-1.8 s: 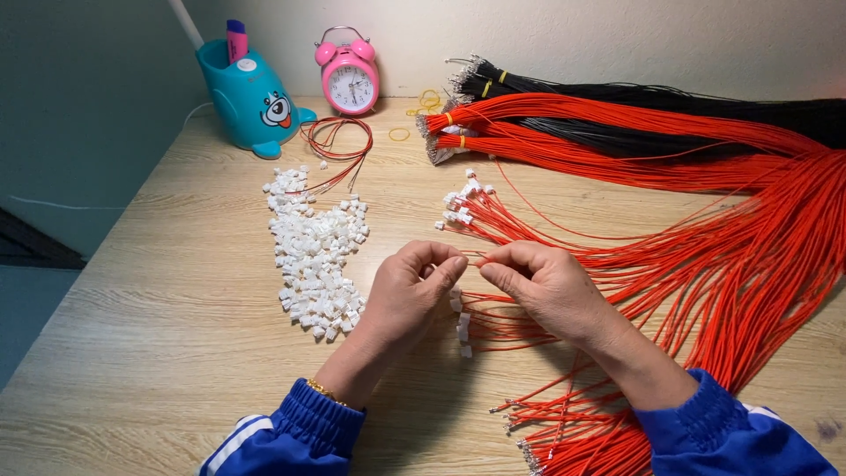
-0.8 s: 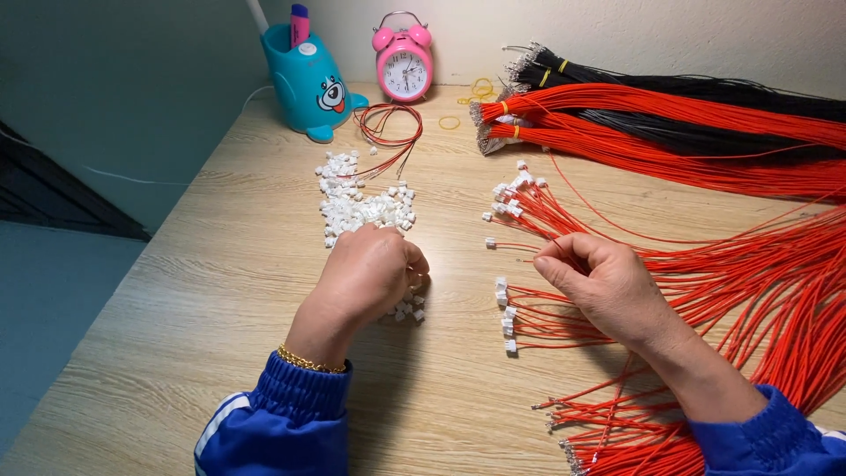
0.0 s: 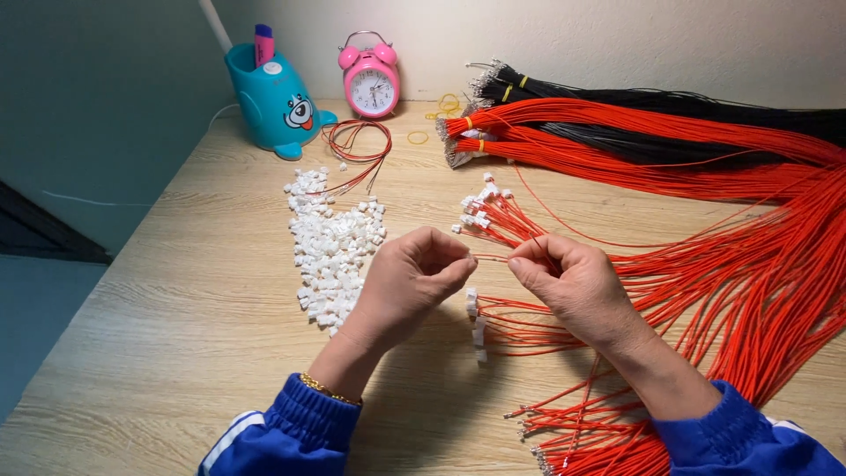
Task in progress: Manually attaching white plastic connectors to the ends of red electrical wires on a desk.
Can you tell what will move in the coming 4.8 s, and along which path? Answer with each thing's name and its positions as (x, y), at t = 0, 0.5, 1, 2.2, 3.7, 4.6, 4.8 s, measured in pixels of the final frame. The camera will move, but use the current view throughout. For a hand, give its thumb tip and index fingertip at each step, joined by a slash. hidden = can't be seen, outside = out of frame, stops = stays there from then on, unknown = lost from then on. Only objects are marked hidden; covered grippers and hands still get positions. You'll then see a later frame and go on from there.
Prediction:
white plastic connector: (471, 259) (487, 262) (487, 263) (463, 252) hidden hidden hidden
left hand: (475, 266)/(467, 254) (491, 266)/(485, 253) (486, 269)/(485, 256) (469, 274)/(472, 264) (402, 246)/(411, 227) (401, 305)/(392, 298) (385, 295)/(382, 291)
right hand: (513, 263)/(510, 255) (510, 270)/(509, 261) (507, 269)/(509, 266) (517, 241)/(501, 241) (499, 282)/(492, 277) (503, 267)/(498, 263) (503, 267)/(499, 264)

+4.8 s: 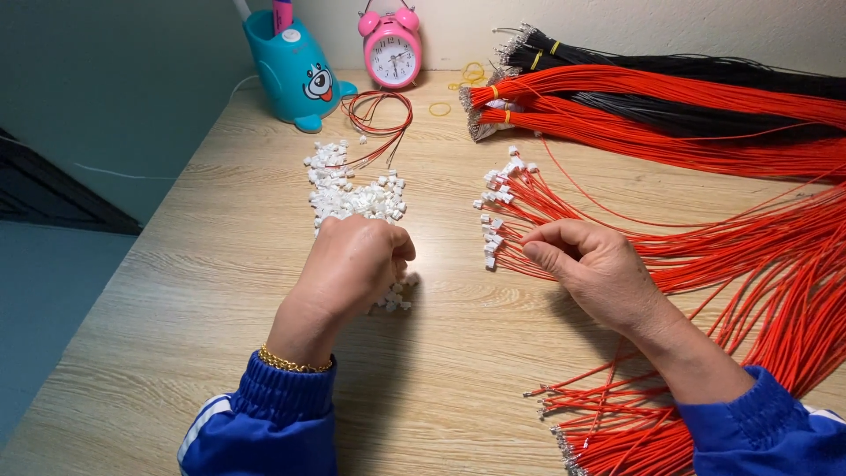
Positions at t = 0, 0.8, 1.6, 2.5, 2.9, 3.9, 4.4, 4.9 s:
red wire: (518, 242) (521, 237) (521, 238) (520, 242) (522, 244) (523, 251) (521, 246) (535, 253)
left hand: (404, 270)/(401, 267) (494, 254)/(499, 242) (500, 237)/(504, 226) (505, 247)/(509, 232) (507, 248)/(511, 234) (516, 251)/(518, 236) (516, 249)/(516, 231) (493, 239)/(494, 202)
right hand: (527, 244)/(522, 241) (526, 239)/(524, 235) (527, 243)/(525, 239) (529, 249)/(529, 243) (530, 247)/(532, 241) (524, 253)/(528, 252) (526, 252)/(524, 246) (612, 353)/(621, 360)

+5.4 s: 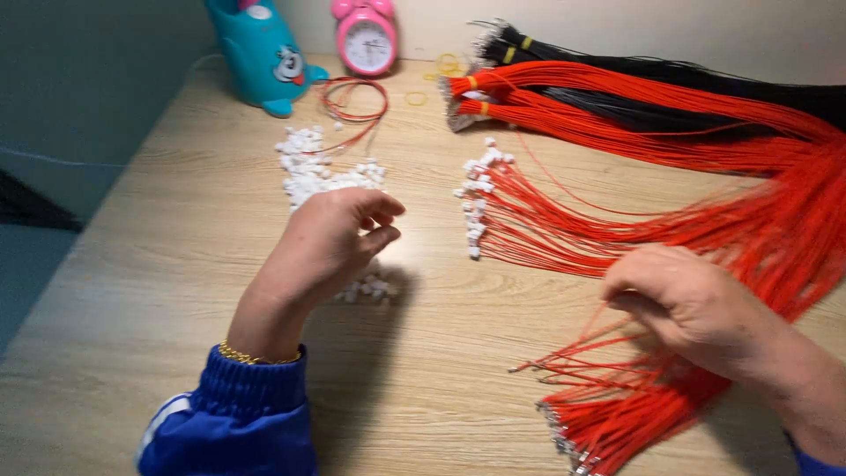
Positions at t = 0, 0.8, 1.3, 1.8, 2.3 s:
white plastic connector: hidden hidden (513, 263) (514, 249) (515, 245)
red wire: (595, 315) (523, 299) (556, 249) (546, 238) (546, 236)
left hand: (394, 236)/(402, 218) (409, 280)/(398, 279) (514, 279)/(503, 266) (514, 251)/(521, 237) (511, 247)/(517, 242)
right hand: (612, 305)/(605, 301) (537, 300)/(541, 301) (566, 257)/(563, 252) (560, 243)/(554, 242) (561, 240)/(556, 251)

